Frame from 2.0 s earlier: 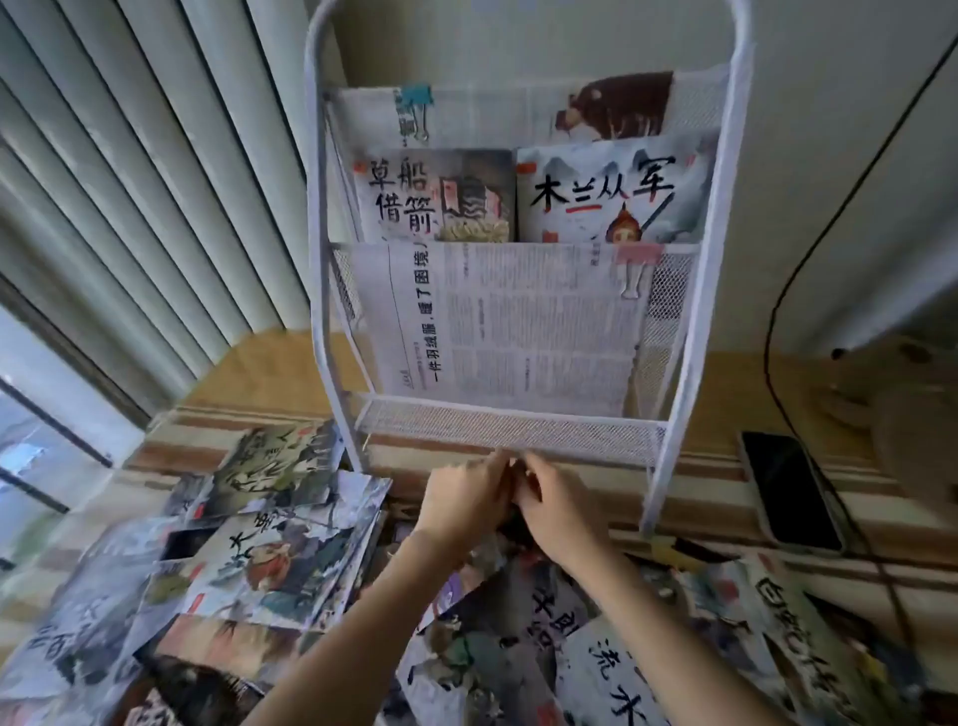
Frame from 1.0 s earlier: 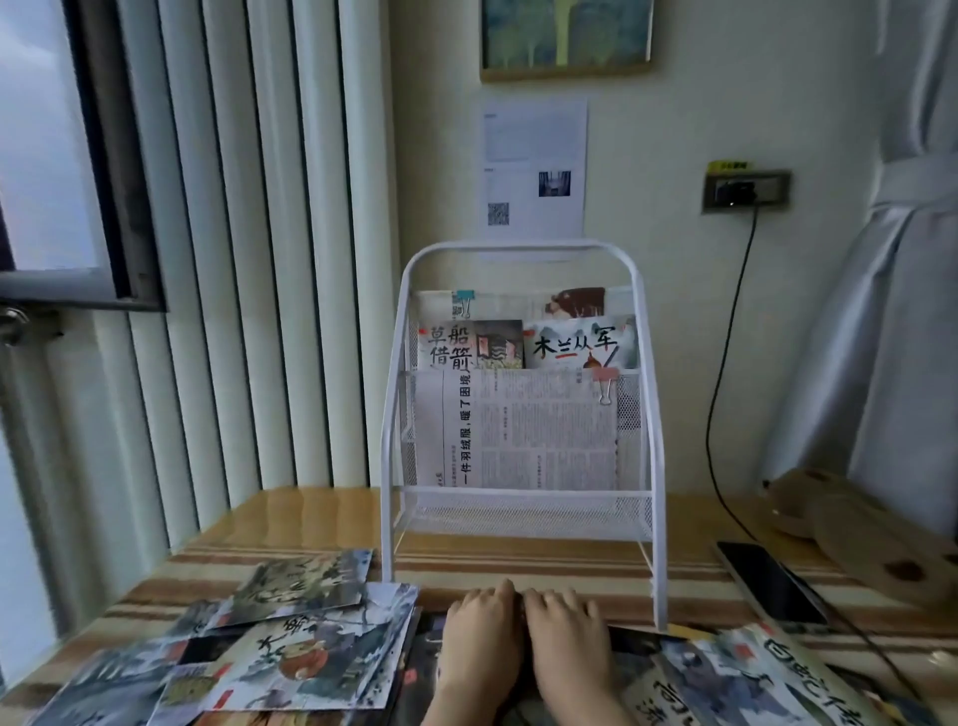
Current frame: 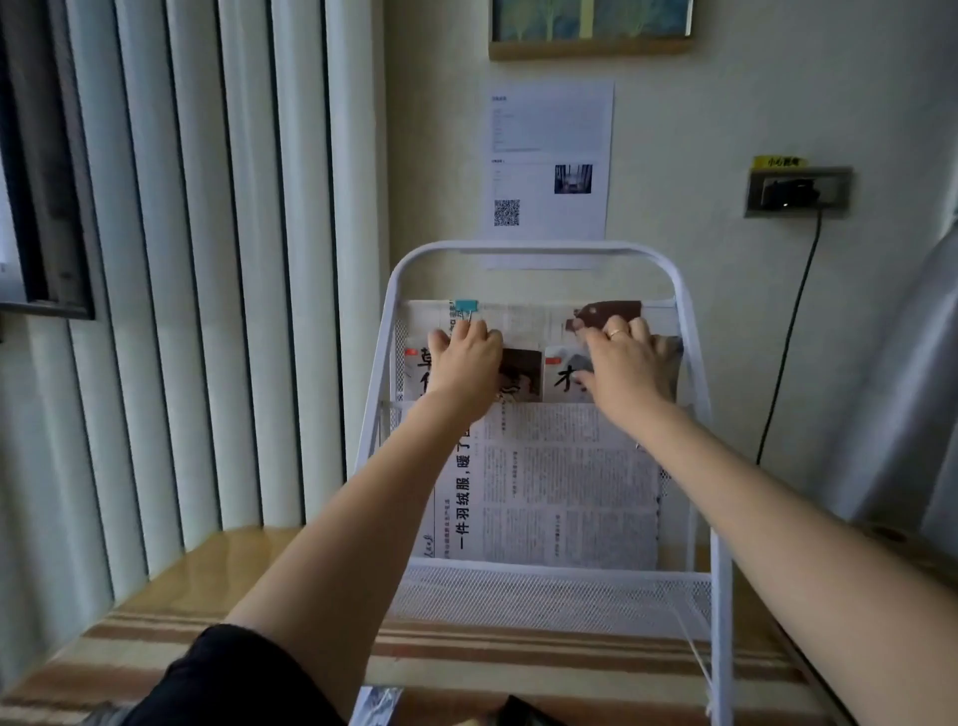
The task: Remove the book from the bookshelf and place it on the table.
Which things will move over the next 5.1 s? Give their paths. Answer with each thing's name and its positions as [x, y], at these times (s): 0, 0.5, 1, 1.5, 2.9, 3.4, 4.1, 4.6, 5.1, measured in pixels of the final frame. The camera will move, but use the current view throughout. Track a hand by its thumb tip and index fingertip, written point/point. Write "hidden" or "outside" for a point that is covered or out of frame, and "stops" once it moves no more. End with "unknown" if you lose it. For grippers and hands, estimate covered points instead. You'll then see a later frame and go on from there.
picture book with armored warrior (木兰从军): [614, 382] [586, 356] [567, 569] outside outside outside outside outside outside
picture book with straw boat (草船借箭): [476, 377] [463, 323] [389, 569] outside outside [447, 724] outside outside outside
olive-green picture book: [244, 693] [244, 693] [244, 693] [244, 693] [244, 693] outside outside [175, 711] hidden
left hand: [485, 364]/[493, 343] [482, 281]/[492, 247] [500, 412]/[517, 398] outside outside outside outside outside outside
right hand: [575, 365]/[584, 323] [588, 320]/[555, 311] [547, 451]/[492, 428] [513, 684]/[539, 567] outside/[654, 707] outside/[654, 696] outside/[357, 707] outside/[385, 667] [346, 724]/[398, 652]

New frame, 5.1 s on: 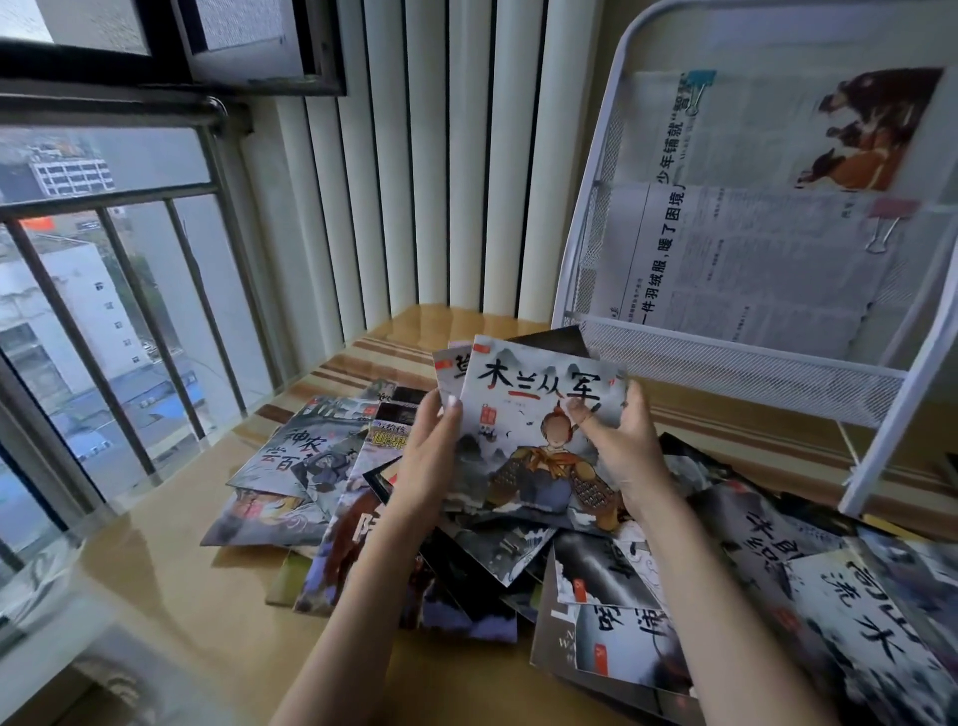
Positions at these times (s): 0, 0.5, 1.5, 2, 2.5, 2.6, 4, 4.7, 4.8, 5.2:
picture book with armored warrior (木兰从军): [539, 434] [557, 449] [543, 446] [569, 442] [568, 442] [570, 438] [570, 500] hidden hidden hidden
picture book with straw boat (草船借箭): [451, 371] [478, 400] [454, 373] [494, 392] [489, 392] [494, 384] hidden hidden hidden hidden
pale blue picture book with orange figure: [501, 542] [478, 510] hidden hidden hidden hidden hidden hidden hidden hidden
picture book with red sedan chair (老鼠嫁女): hidden hidden hidden [456, 435] [457, 428] [459, 417] [537, 385] [567, 485] [571, 480] [590, 454]
left hand: [451, 389]/[473, 394] [454, 487]/[430, 441] [450, 363]/[431, 325] [454, 431]/[422, 393] [447, 440]/[446, 412] [436, 419]/[438, 400] [465, 309]/[483, 289] [526, 355]/[504, 333] [458, 348]/[441, 340] [496, 391]/[490, 402]
right hand: [564, 397]/[594, 373] [584, 414]/[605, 393] [560, 410]/[583, 377] [594, 411]/[632, 390] [593, 412]/[625, 390] [597, 413]/[629, 388] [601, 414]/[588, 400] [624, 466]/[610, 446] [626, 459]/[617, 441] [639, 435]/[646, 422]

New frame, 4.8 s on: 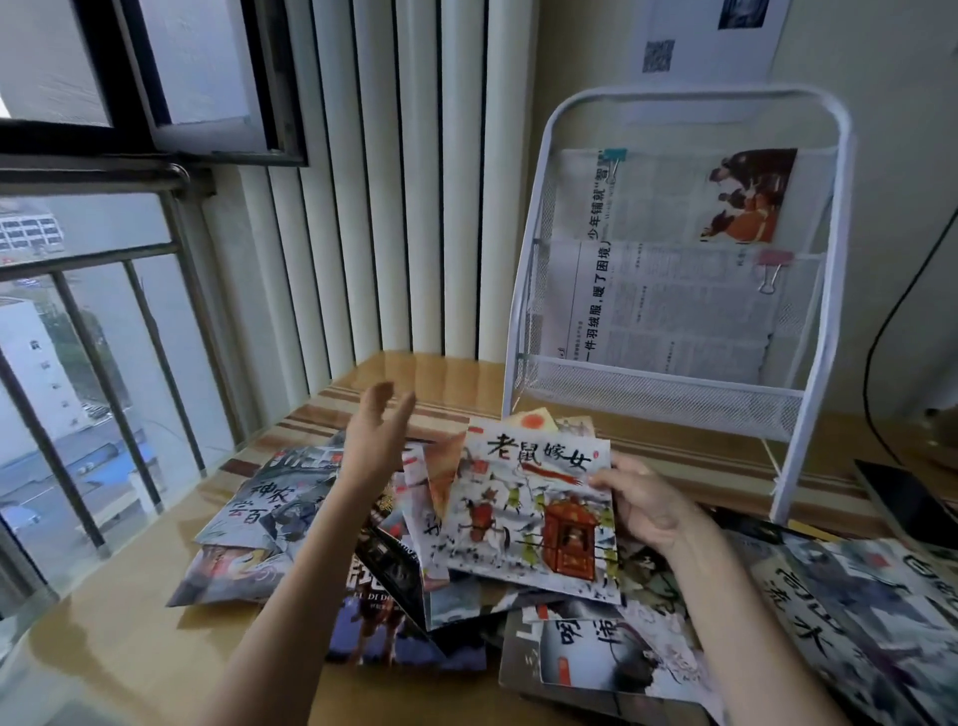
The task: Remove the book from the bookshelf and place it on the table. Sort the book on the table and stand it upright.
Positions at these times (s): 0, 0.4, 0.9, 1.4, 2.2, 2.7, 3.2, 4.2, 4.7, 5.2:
picture book with red sedan chair (老鼠嫁女): [530, 509] [542, 483] [507, 408] [525, 390] [608, 429] [564, 409] [566, 416] [581, 431] stops
picture book with moon goddess (嫦娥奔月): [600, 605] [600, 605] [600, 605] [600, 605] [600, 605] [600, 605] [600, 605] [600, 605] [600, 605] [634, 561]
woodpecker book (鸟类王国): [527, 662] [527, 662] [527, 662] [527, 662] [527, 662] [527, 662] [527, 662] [527, 662] [527, 662] [560, 704]
left hand: [419, 392]/[404, 385] [456, 430]/[452, 440] [487, 371]/[461, 358] [502, 352]/[480, 344] [600, 439]/[554, 400] [548, 418]/[496, 416] [540, 451]/[497, 429] [575, 497]/[556, 484] [566, 586]/[526, 497] [615, 548]/[599, 467]
right hand: [579, 485]/[570, 469] [588, 462]/[594, 449] [592, 409]/[581, 447] [564, 511]/[569, 512] [612, 448]/[623, 441] [568, 431]/[599, 416] [581, 429]/[605, 424] [664, 520]/[673, 502] [740, 628]/[766, 581] [738, 603]/[768, 563]

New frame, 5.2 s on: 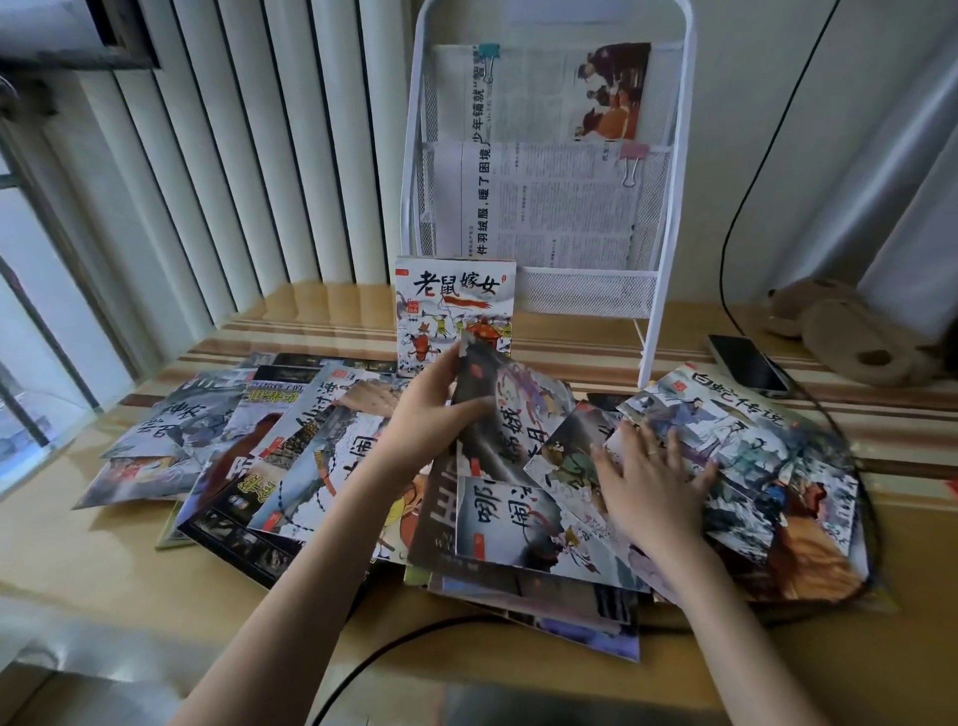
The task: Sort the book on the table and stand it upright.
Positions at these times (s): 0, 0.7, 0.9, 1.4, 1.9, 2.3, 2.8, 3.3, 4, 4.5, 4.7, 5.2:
picture book with moon goddess (嫦娥奔月): [512, 419] [494, 405] [509, 398] [501, 413] [499, 389] [497, 376] [500, 411] [496, 411] [468, 369] hidden hidden hidden
picture book with sea waves (哪吒闹海): [536, 531] [536, 531] [536, 531] [478, 506] [424, 407] [432, 310] hidden hidden hidden hidden hidden hidden
picture book with mountain stream (高山流水): [718, 486] [718, 486] [718, 486] [718, 486] [718, 486] [718, 486] [718, 486] [686, 464] [540, 438] [508, 480] [492, 465] [486, 490]
picture book with three robed figures (白蛇传说): [726, 434] [726, 434] [726, 434] [726, 434] [726, 434] [726, 434] [726, 434] [701, 432] [613, 358] [514, 416] [492, 394] [501, 416]
purple-gray picture book (牛郎织女): [599, 494] [599, 494] [599, 494] [599, 494] [599, 494] [599, 494] [599, 494] [599, 494] [599, 494] [599, 494] [628, 493] [618, 363]
woodpecker book (鸟类王国): [446, 524] [389, 489] [384, 499] [458, 513] stops
left hand: [491, 406]/[476, 342] [435, 369]/[445, 371] [427, 391]/[420, 361] [427, 461]/[423, 408] [357, 319]/[427, 328] [484, 371]/[461, 349] [479, 390]/[437, 345] [482, 393]/[439, 342] [502, 409]/[491, 368] [473, 387]/[444, 333] [438, 373]/[427, 328] [450, 381]/[477, 370]
right hand: [595, 440]/[624, 411] [503, 400]/[534, 351] [508, 394]/[549, 358] [503, 405]/[528, 359] [505, 382]/[542, 357] [549, 363]/[572, 350] [651, 460]/[695, 421] [654, 472]/[678, 436] [625, 397]/[613, 394] [535, 506]/[568, 402] [596, 595]/[609, 469] [641, 408]/[618, 409]

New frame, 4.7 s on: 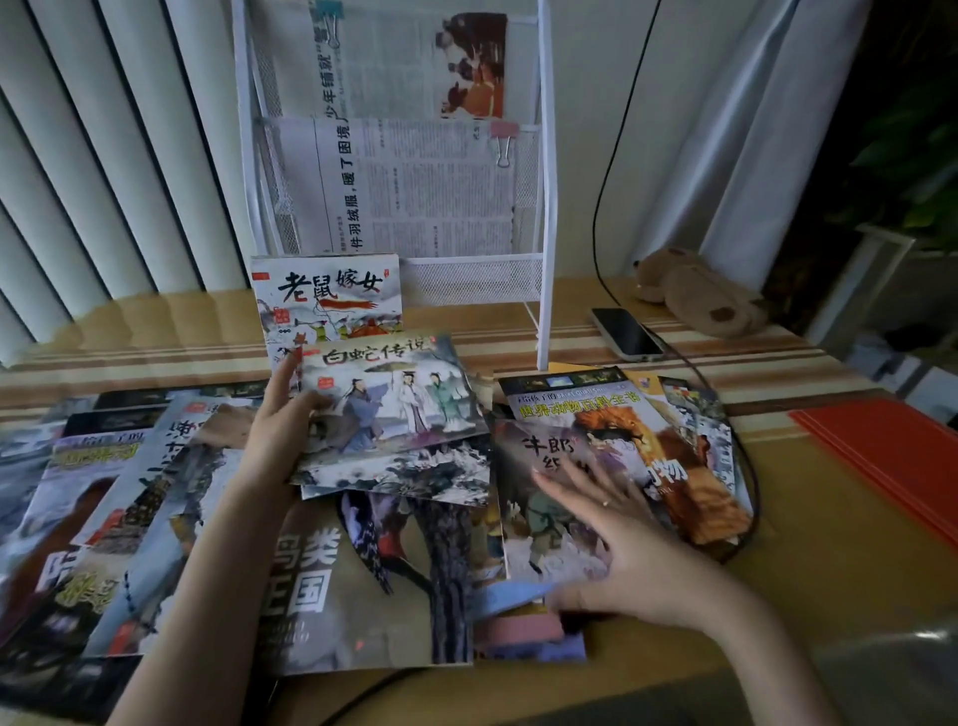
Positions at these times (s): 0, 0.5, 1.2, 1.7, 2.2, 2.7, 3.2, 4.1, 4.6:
picture book with mountain stream (高山流水): [404, 476] [404, 507] hidden hidden hidden hidden hidden hidden hidden
picture book with three robed figures (白蛇传说): [392, 401] [409, 426] hidden hidden hidden hidden hidden hidden hidden
purple-gray picture book (牛郎织女): [561, 501] [538, 367] [384, 341] [322, 303] [329, 319] stops
woodpecker book (鸟类王国): [371, 566] [371, 566] [371, 566] [371, 566] [371, 566] [358, 547] [436, 473] [480, 463] [474, 256]
lion book (肉食动物): [636, 454] [636, 454] [636, 454] [636, 454] [636, 454] [636, 454] [634, 449] [544, 451] [486, 399]
left hand: [325, 390]/[304, 339] [341, 398]/[372, 380] [381, 368]/[295, 283] [284, 354]/[230, 286] [260, 375]/[211, 318] [349, 457]/[283, 398] [378, 412]/[342, 357] [445, 353]/[454, 369] [434, 332]/[383, 273]
right hand: [537, 604]/[529, 466] [556, 402]/[531, 404] [428, 347]/[445, 326] [379, 324]/[386, 315] [386, 327]/[406, 322] [480, 419]/[514, 376] [518, 421]/[538, 390] [485, 314]/[501, 343] [524, 336]/[523, 353]

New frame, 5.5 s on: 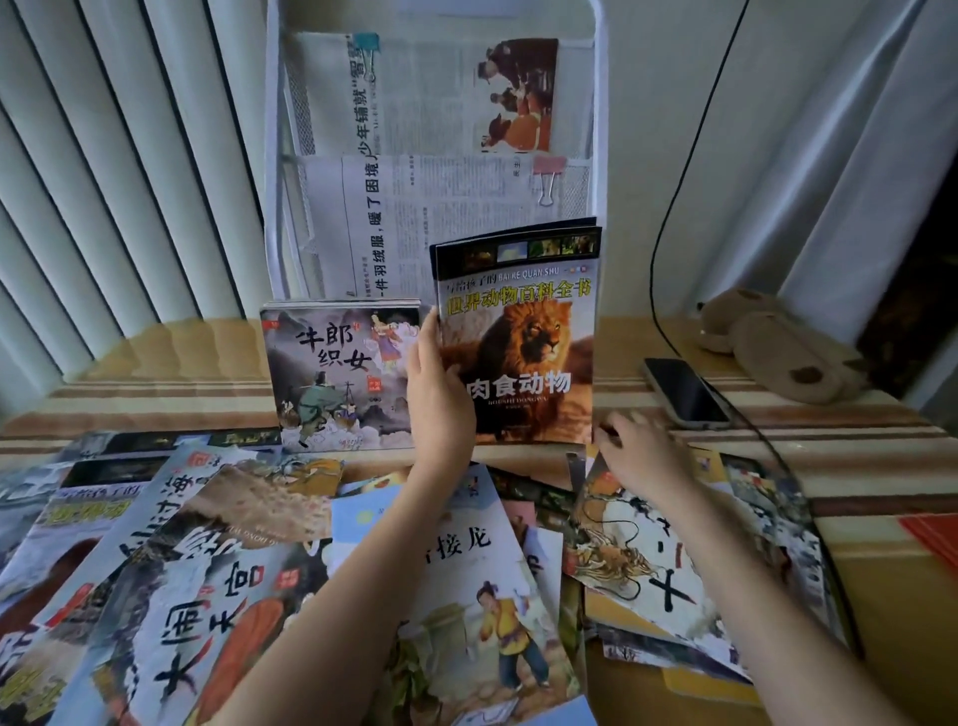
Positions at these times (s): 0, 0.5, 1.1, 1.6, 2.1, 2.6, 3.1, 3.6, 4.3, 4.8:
lion book (肉食动物): [518, 337] [545, 348] [543, 346] [545, 362] stops
light blue idiom book (成语接龙): [464, 606] [464, 606] [464, 606] [464, 606] [442, 549] [393, 484] [494, 468] [551, 498] [620, 536] [674, 575]
picture book with bed scene (黄香温席): [546, 561] [546, 561] [546, 561] [546, 561] [546, 561] [546, 561] [546, 561] [449, 593] [437, 545] [451, 513]
left hand: [442, 377]/[430, 311] [480, 383]/[462, 332] [484, 403]/[450, 353] [382, 438]/[403, 415] [340, 527]/[336, 487] [314, 471]/[271, 406] [366, 519]/[356, 474] [416, 549]/[377, 462] [403, 492]/[370, 459] [433, 433]/[429, 367]
right hand: [596, 428]/[602, 424] [613, 455]/[612, 455] [629, 468]/[612, 467] [477, 506]/[498, 448] [418, 519]/[451, 454] [435, 476]/[460, 425] [536, 470]/[536, 443] [607, 486]/[588, 491] [659, 497]/[660, 483] [522, 442]/[500, 428]

